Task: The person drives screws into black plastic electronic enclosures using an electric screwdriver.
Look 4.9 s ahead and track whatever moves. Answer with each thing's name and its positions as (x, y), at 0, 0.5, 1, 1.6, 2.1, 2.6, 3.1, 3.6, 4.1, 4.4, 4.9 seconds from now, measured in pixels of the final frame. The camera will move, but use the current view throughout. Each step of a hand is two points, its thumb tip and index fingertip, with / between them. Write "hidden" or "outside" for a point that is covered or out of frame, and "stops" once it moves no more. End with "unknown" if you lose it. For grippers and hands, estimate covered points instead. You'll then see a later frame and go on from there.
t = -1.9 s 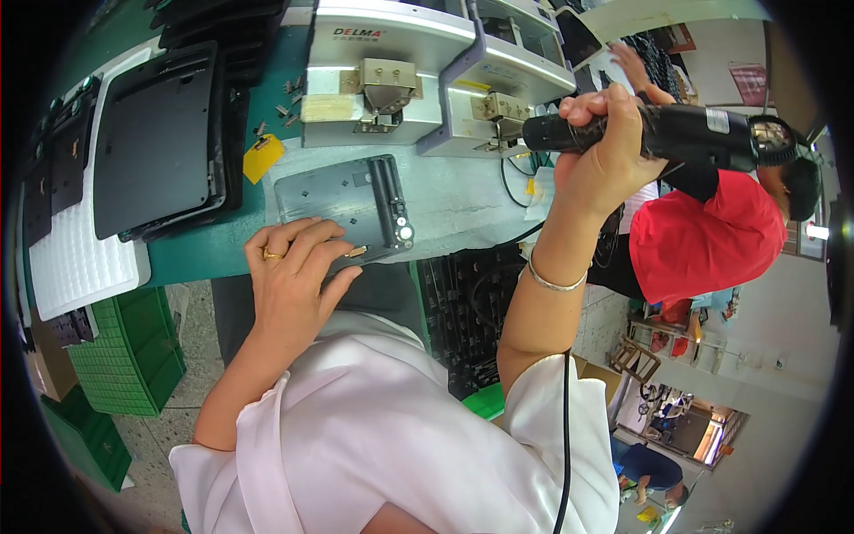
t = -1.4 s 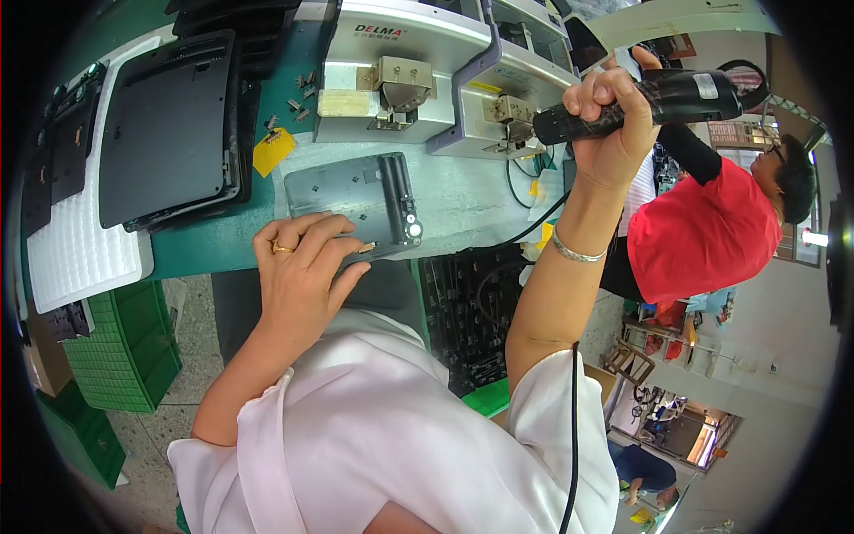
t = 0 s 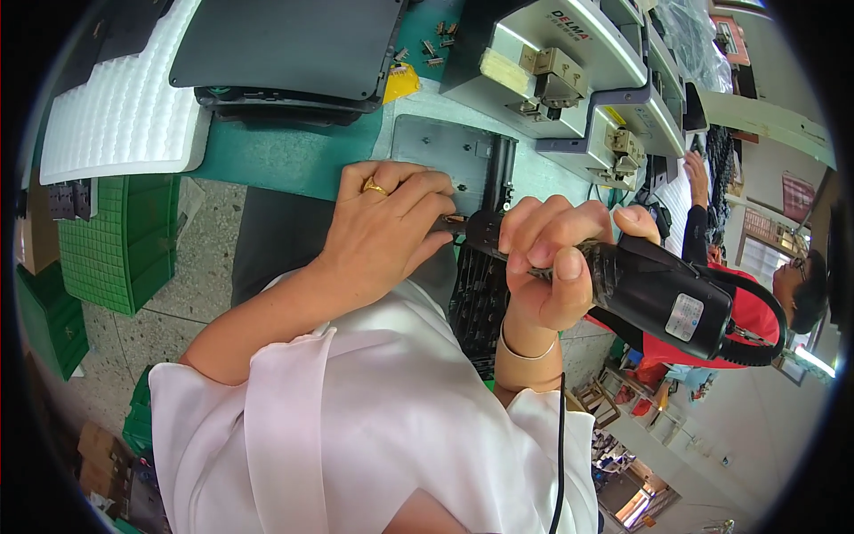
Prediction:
black electric screwdriver: (607, 274) (590, 272) (634, 287) (660, 296) (588, 135) (585, 129) (577, 153) (536, 107) (561, 121) (552, 115) (591, 186)
black plastic enclosure: (451, 171) (453, 170) (455, 171) (516, 63) outside outside outside (336, 2) outside (302, 11) (302, 11)
left hand: (438, 240)/(444, 214) (437, 242)/(448, 210) (424, 233)/(440, 218) (337, 240)/(371, 271) (203, 80)/(207, 53) (174, 29)/outside (377, 75)/(388, 26) (304, 32)/outside (241, 5)/outside outside unknown
right hand: (571, 262)/(635, 200) (545, 253)/(610, 222) (638, 273)/(673, 248) (661, 291)/(689, 235) (530, 166)/outside (498, 130)/(508, 30) (501, 139)/(527, 70) (458, 111)/(475, 20) (457, 121)/(484, 11) (459, 115)/(472, 14) (554, 184)/(554, 99)

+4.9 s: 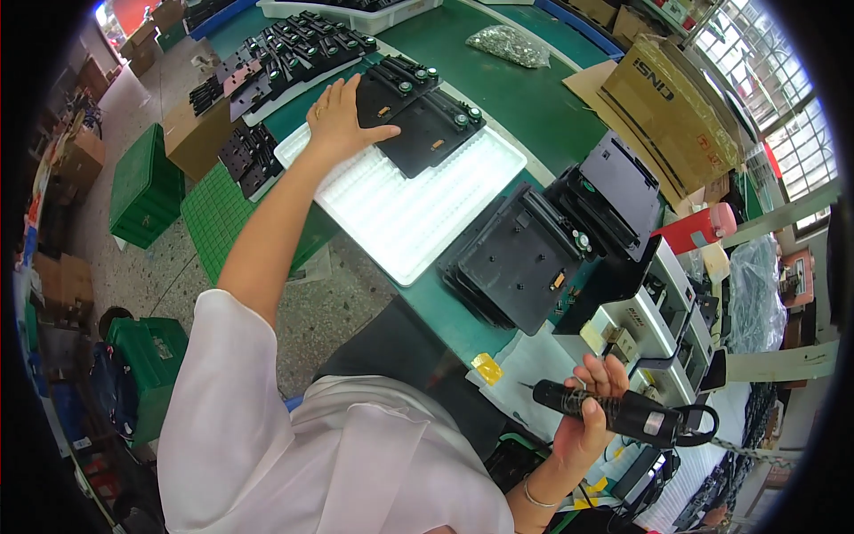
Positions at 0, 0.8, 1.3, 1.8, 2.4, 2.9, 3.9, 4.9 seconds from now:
black electric screwdriver: (611, 411) (678, 429) (685, 410) (700, 375) (643, 451) (638, 444) (679, 429) (686, 405)
black plastic enclosure: (384, 93) (337, 103) (364, 324) (529, 401) (531, 378) (527, 376) (533, 373) (534, 372)
left hand: (393, 134)/(359, 76) (328, 132)/(318, 79) (341, 376)/(335, 274) (480, 421)/(534, 383) (492, 426)/(534, 417) (500, 426)/(539, 422) (510, 417)/(539, 418) (513, 417)/(541, 417)
right hand: (591, 403)/(613, 357) (684, 409)/(710, 398) (685, 381)/(710, 376) (688, 343)/(708, 336) (640, 428)/(668, 412) (627, 418)/(657, 406) (686, 403)/(709, 399) (678, 380)/(711, 371)

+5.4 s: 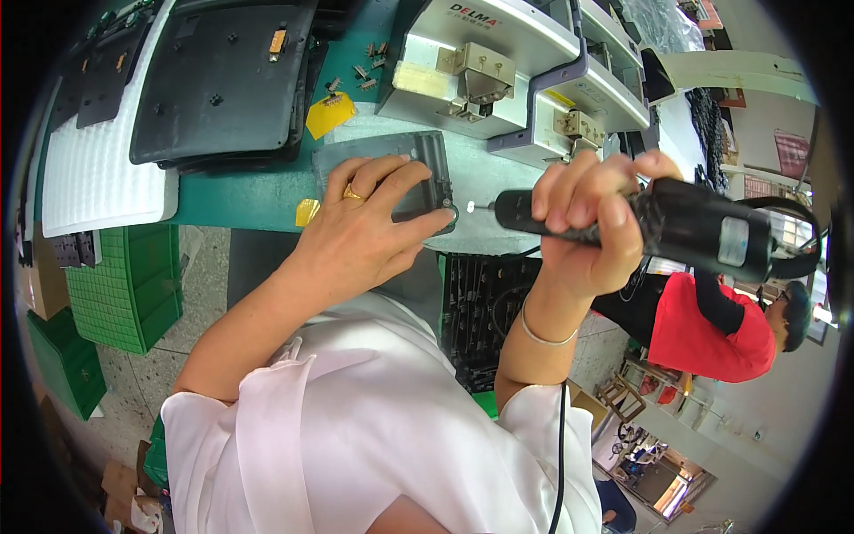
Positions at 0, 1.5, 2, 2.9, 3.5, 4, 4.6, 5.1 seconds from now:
black electric screwdriver: (638, 222) (672, 263) (694, 228) (691, 212) (565, 234) (525, 213) (690, 269) (690, 231)
left hand: (408, 245)/(444, 221) (406, 247)/(439, 222) (400, 249)/(437, 220) (366, 262)/(390, 225) (369, 260)/(391, 237) (371, 259)/(388, 234) (385, 252)/(388, 231) (383, 253)/(387, 226)
right hand: (619, 203)/(656, 149) (679, 241)/(708, 219) (699, 194)/(727, 192) (701, 191)/(718, 157) (501, 205)/(554, 159) (433, 192)/(490, 166) (704, 243)/(719, 228) (694, 196)/(719, 195)

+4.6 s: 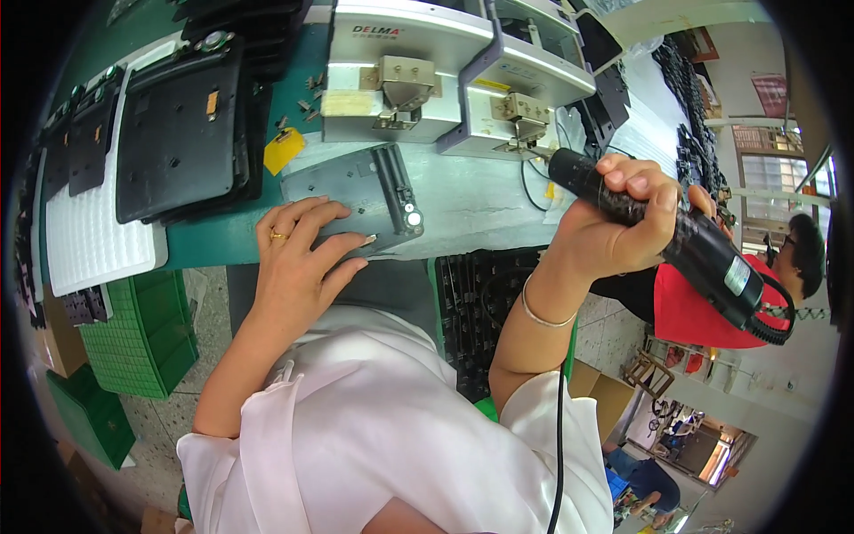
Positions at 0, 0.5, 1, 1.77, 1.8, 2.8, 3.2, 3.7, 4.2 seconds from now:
black electric screwdriver: (662, 227) (657, 187) (662, 151) (498, 255) (486, 255) (426, 244) (579, 275) (478, 201) (393, 85)
black plastic enclosure: (352, 203) (352, 200) (355, 200) (354, 202) (354, 202) (352, 200) (359, 231) (173, 215) (143, 62)
left hand: (357, 266)/(355, 245) (355, 267)/(353, 241) (357, 267)/(354, 239) (360, 265)/(359, 241) (360, 265)/(359, 240) (360, 251)/(344, 191) (363, 283)/(355, 211) (188, 311)/(136, 165) unknown
right hand: (671, 195)/(687, 176) (651, 148)/(683, 142) (643, 109)/(674, 102) (482, 238)/(532, 164) (451, 247)/(509, 171) (349, 221)/(400, 191) (599, 264)/(628, 223) (393, 229)/(436, 71) (254, 137)/(305, 19)

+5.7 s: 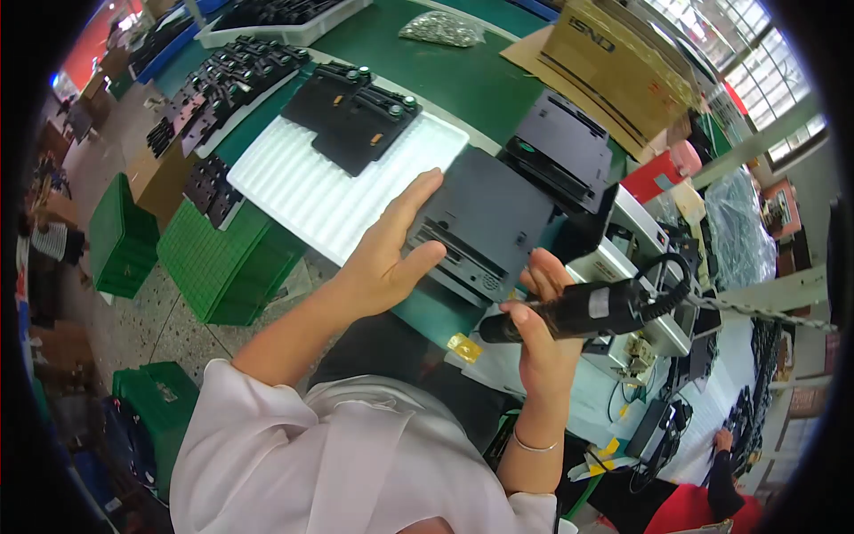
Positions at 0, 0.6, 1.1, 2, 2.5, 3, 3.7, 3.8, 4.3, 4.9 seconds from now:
black electric screwdriver: (566, 314) (620, 390) (677, 379) (679, 360) (681, 331) (649, 397) (629, 400) (624, 401) (629, 398) (671, 367)
black plastic enclosure: (366, 129) (366, 129) (349, 130) (415, 370) (504, 366) (507, 350) (501, 348) stops
left hand: (436, 237)/(427, 172) (366, 178)/(333, 117) (336, 159)/(309, 112) (358, 419)/(343, 345) (449, 398)/(487, 357) (458, 394)/(492, 371) (488, 402)/(528, 392) (490, 399)/(528, 389) (503, 407)/(527, 390) (509, 401)/(529, 387)
right hand: (511, 308)/(541, 256) (601, 375)/(620, 340) (683, 353)/(709, 337) (670, 330)/(698, 318) (665, 314)/(696, 294) (642, 377)/(669, 349) (615, 380)/(644, 363) (605, 376)/(639, 365) (614, 378)/(644, 370) (665, 334)/(693, 331)

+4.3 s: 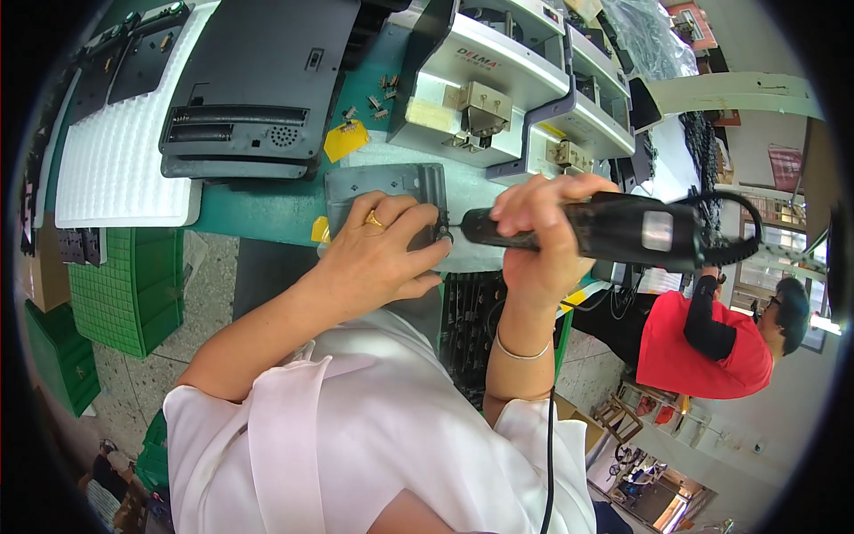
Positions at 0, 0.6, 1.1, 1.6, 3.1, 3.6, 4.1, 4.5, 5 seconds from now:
black electric screwdriver: (582, 228) (631, 174) (618, 89) (591, 274) (590, 294) (598, 301) (581, 285) stops
left hand: (423, 279)/(441, 249) (427, 269)/(442, 245) (410, 258)/(439, 244) (403, 245)/(437, 242) (435, 270)/(435, 251) (440, 277)/(445, 259) (425, 276)/(437, 251) (424, 273)/(435, 250) (433, 269)/(445, 248)
right hand: (549, 204)/(590, 183) (608, 125)/(647, 119) (571, 54)/(593, 35) (559, 260)/(591, 222) (585, 298)/(622, 256) (595, 308)/(636, 260) (558, 272)/(596, 235) stops

